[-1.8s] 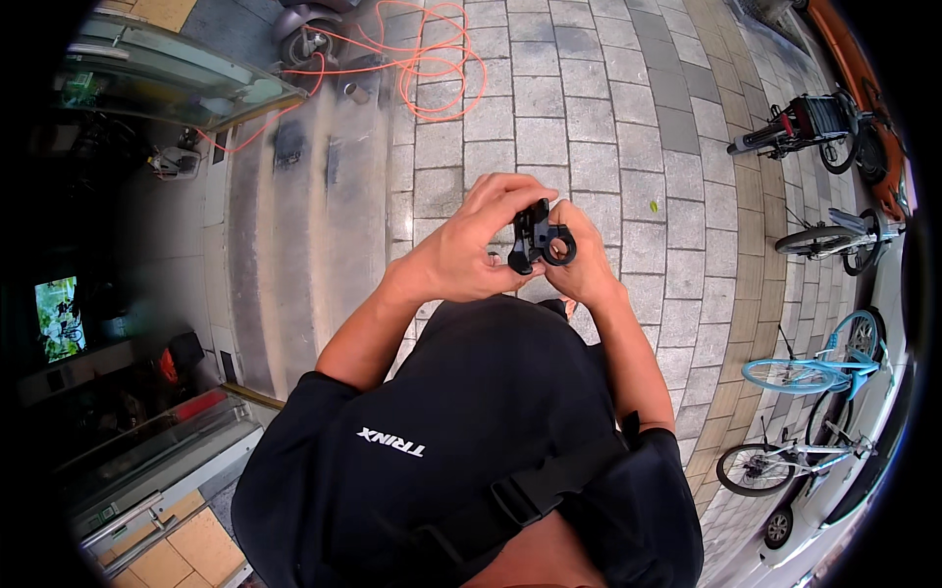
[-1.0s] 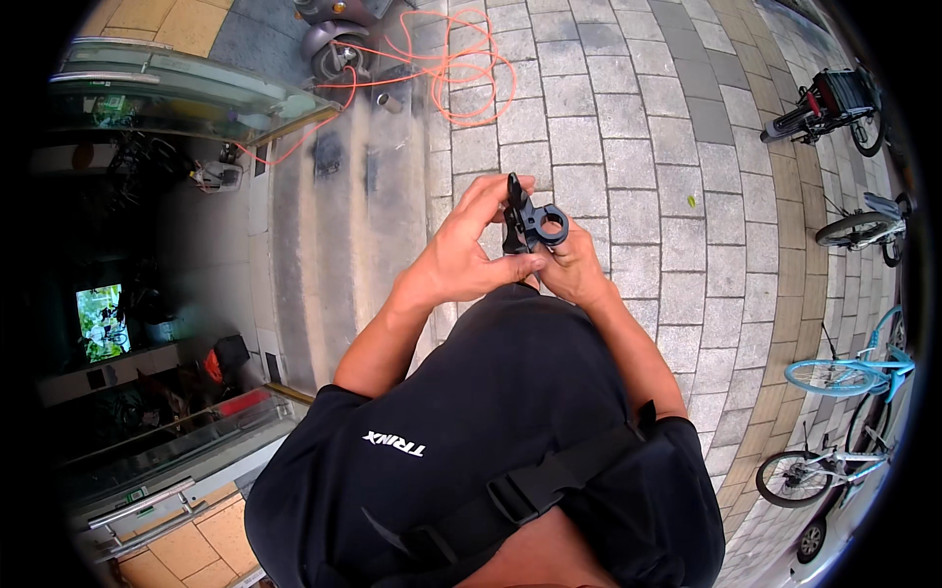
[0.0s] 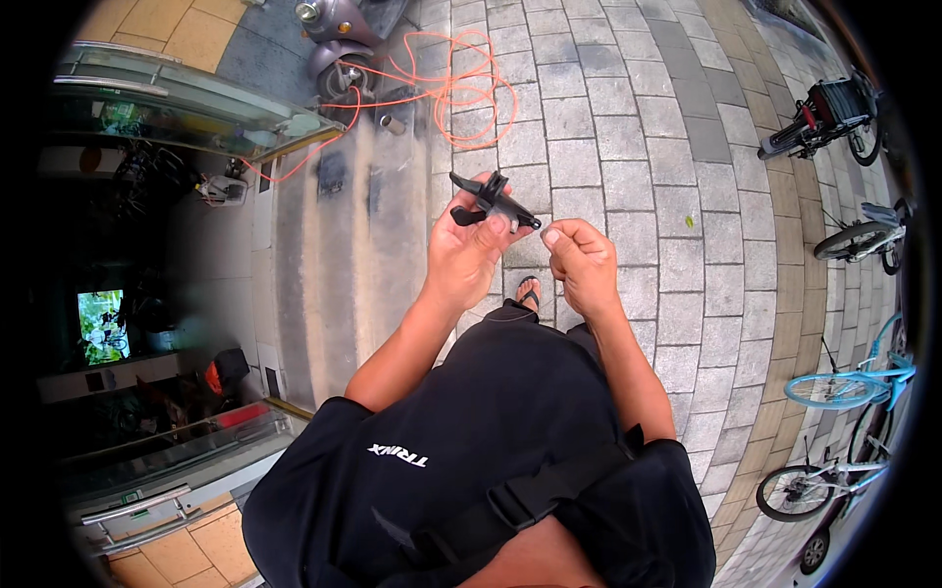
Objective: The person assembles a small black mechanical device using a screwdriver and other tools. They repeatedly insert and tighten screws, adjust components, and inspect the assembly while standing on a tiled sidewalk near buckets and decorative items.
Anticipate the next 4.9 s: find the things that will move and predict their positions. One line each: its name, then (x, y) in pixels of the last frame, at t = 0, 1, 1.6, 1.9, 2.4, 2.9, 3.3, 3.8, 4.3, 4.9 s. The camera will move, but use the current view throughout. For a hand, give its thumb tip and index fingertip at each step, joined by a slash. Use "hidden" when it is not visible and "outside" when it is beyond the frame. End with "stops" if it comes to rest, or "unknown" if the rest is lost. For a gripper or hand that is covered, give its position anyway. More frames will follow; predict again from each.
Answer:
black bicycle gear shifter: (493, 201) (547, 236) (532, 231) (532, 223) (541, 156) (475, 64) outside outside outside outside
left hand: (498, 215)/(499, 181) (564, 277)/(542, 189) (556, 274)/(527, 188) (557, 269)/(526, 188) (563, 191)/(533, 127) (491, 73)/(469, 55) outside outside outside outside
right hand: (550, 235)/(545, 235) (568, 231)/(556, 230) (572, 231)/(565, 233) (574, 226)/(569, 235) (648, 231)/(639, 221) (666, 208)/(654, 213) (712, 242)/(703, 245) (720, 118)/(711, 121) (728, 47)/(726, 52) (716, 41)/(719, 43)

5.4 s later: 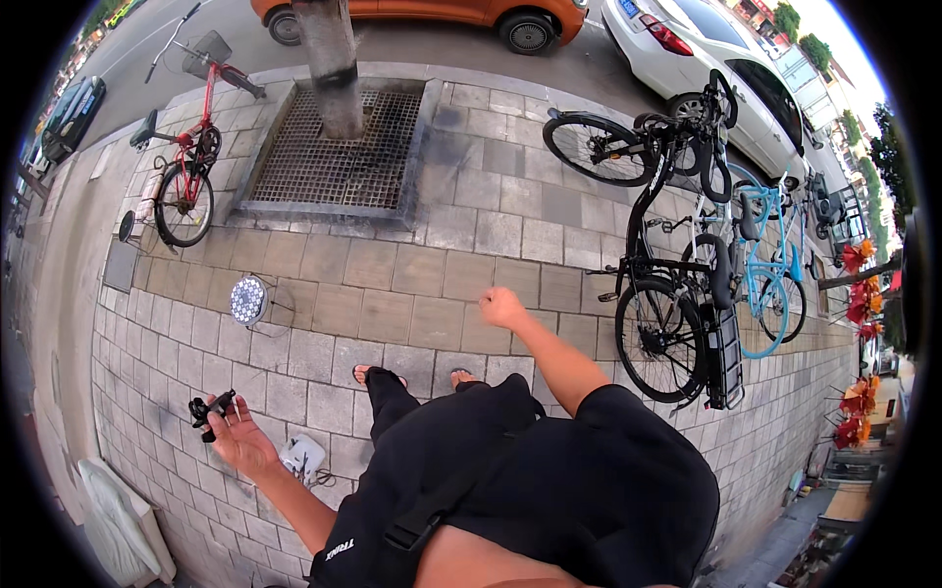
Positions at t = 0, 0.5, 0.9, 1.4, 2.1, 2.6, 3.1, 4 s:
black bicycle gear shifter: (210, 410) (165, 331) (147, 409) (196, 480) (227, 455) (267, 441) (256, 432) (228, 436)
left hand: (210, 421)/(204, 402) (160, 336)/(164, 324) (147, 406)/(145, 408) (194, 481)/(196, 484) (216, 446)/(233, 462) (257, 431)/(272, 448) (250, 422)/(262, 446) (221, 424)/(218, 445)
right hand: (480, 303)/(482, 306) (502, 377)/(502, 383) (401, 238)/(400, 243) (250, 261)/(256, 262) (204, 397)/(208, 394) (266, 399)/(268, 398) (275, 410)/(279, 412) (231, 441)/(237, 446)

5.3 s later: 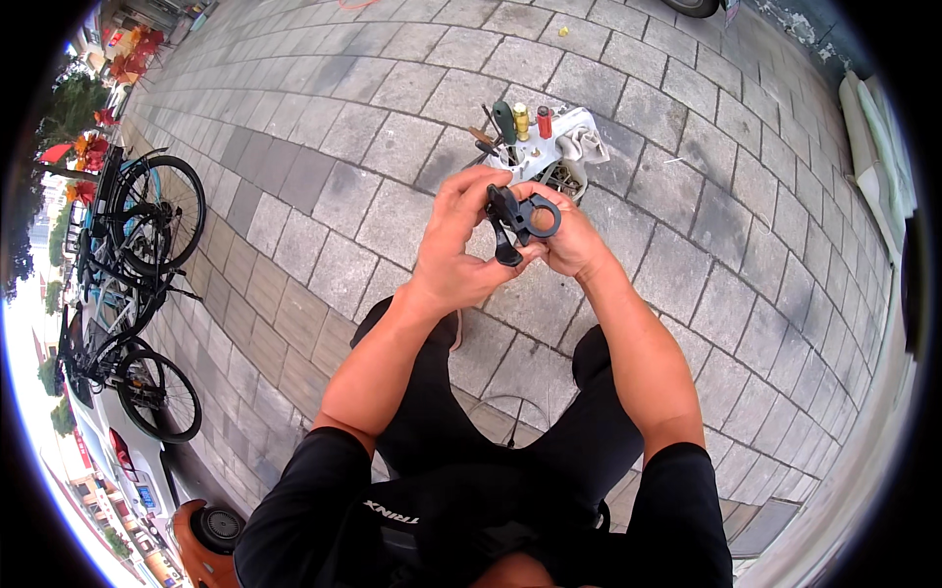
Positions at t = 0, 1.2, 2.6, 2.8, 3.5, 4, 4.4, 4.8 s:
black bicycle gear shifter: (517, 219) (447, 179) (460, 179) (468, 185) (476, 186) (495, 177) (507, 190) (546, 216)
left hand: (530, 252)/(507, 175) (432, 156)/(449, 160) (443, 154)/(458, 155) (455, 157)/(473, 158) (455, 158)/(481, 155) (529, 196)/(467, 156) (530, 224)/(497, 153) (549, 249)/(543, 174)
right hand: (515, 209)/(505, 198) (509, 200)/(512, 194) (530, 195)/(528, 197) (528, 194)/(526, 193) (540, 190)/(540, 179) (543, 186)/(542, 174) (522, 220)/(537, 163) (517, 235)/(542, 195)

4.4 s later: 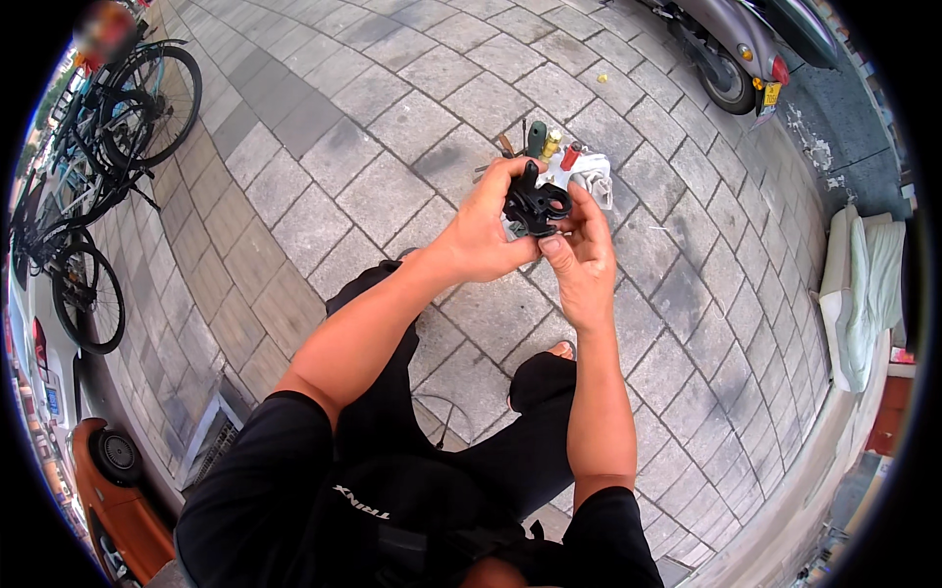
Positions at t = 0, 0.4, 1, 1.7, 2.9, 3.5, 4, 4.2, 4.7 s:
black bicycle gear shifter: (534, 204) (559, 240) (546, 230) (539, 245) (494, 176) (502, 180) (485, 171) (487, 174) (496, 184)
left hand: (542, 242)/(536, 168) (550, 270)/(572, 203) (548, 262)/(560, 187) (538, 256)/(565, 202) (494, 162)/(503, 158) (498, 166)/(514, 169) (491, 187)/(508, 158) (493, 196)/(510, 151) (516, 223)/(521, 156)
right hand: (544, 236)/(568, 191) (529, 249)/(560, 220) (537, 262)/(563, 207) (555, 237)/(554, 210) (538, 232)/(540, 223) (544, 226)/(542, 221) (544, 231)/(541, 225) stops

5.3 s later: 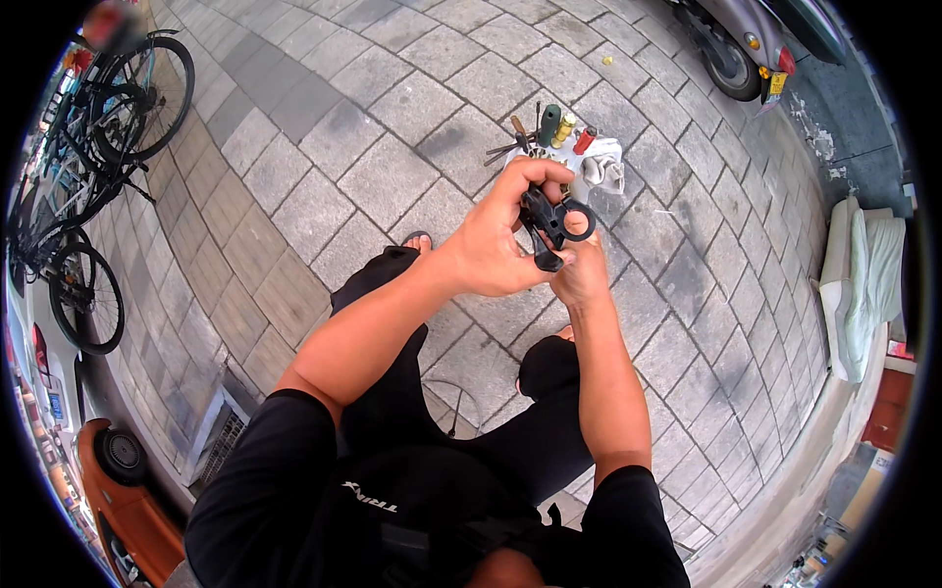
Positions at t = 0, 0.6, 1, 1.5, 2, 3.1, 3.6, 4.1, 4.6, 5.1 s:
black bicycle gear shifter: (552, 222) (540, 212) (501, 199) (498, 202) (495, 200) (449, 130) (476, 139) (498, 150) (497, 144) (496, 140)
left hand: (565, 265)/(566, 175) (557, 252)/(555, 170) (526, 237)/(520, 161) (512, 234)/(516, 166) (516, 236)/(515, 166) (445, 117)/(452, 119) (479, 133)/(484, 133) (504, 145)/(506, 145) (498, 137)/(503, 135) (510, 144)/(507, 121)
right hand: (563, 209)/(543, 195) (544, 202)/(531, 194) (509, 203)/(498, 199) (499, 203)/(492, 201) (497, 219)/(491, 200) (514, 189)/(513, 204) (576, 176)/(577, 197) (589, 178)/(584, 195) (565, 185)/(572, 195) (549, 201)/(549, 188)

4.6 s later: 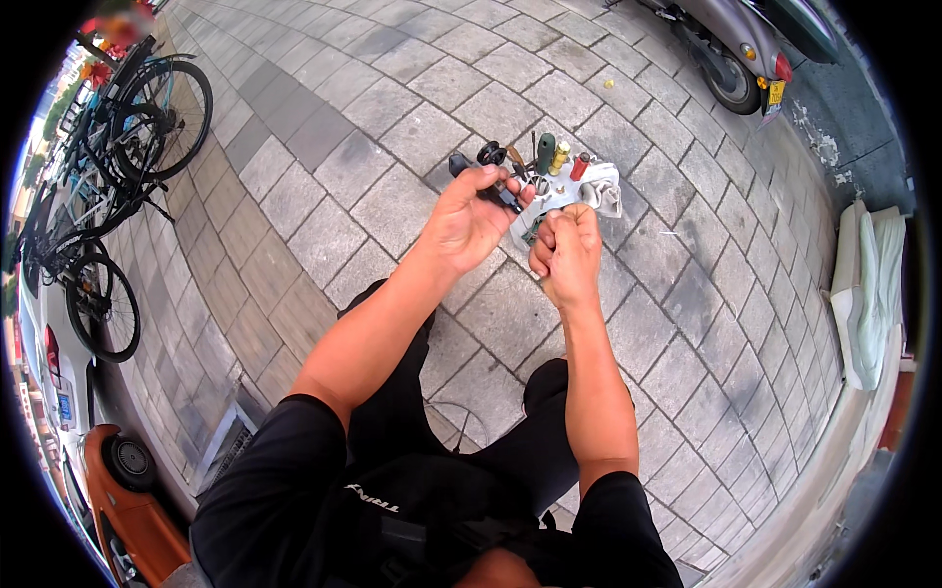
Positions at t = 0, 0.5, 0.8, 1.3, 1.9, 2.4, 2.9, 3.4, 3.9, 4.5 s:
black bicycle gear shifter: (490, 175) (490, 171) (485, 168) (486, 174) (492, 185) (494, 176) (491, 178) (495, 182) (525, 218) (486, 183)
left hand: (491, 168)/(496, 166) (502, 174)/(500, 153) (495, 167)/(502, 157) (481, 163)/(494, 160) (483, 169)/(496, 171) (505, 187)/(500, 161) (500, 183)/(499, 164) (514, 194)/(511, 170) (549, 255)/(530, 191) (506, 187)/(505, 166)
right hand: (557, 212)/(564, 221) (542, 228)/(543, 215) (520, 246)/(512, 244) (523, 231)/(520, 233) (521, 230)/(521, 237) (535, 233)/(529, 233) (537, 234)/(532, 240) (544, 232)/(539, 237) (548, 241)/(545, 215) (547, 231)/(543, 235)

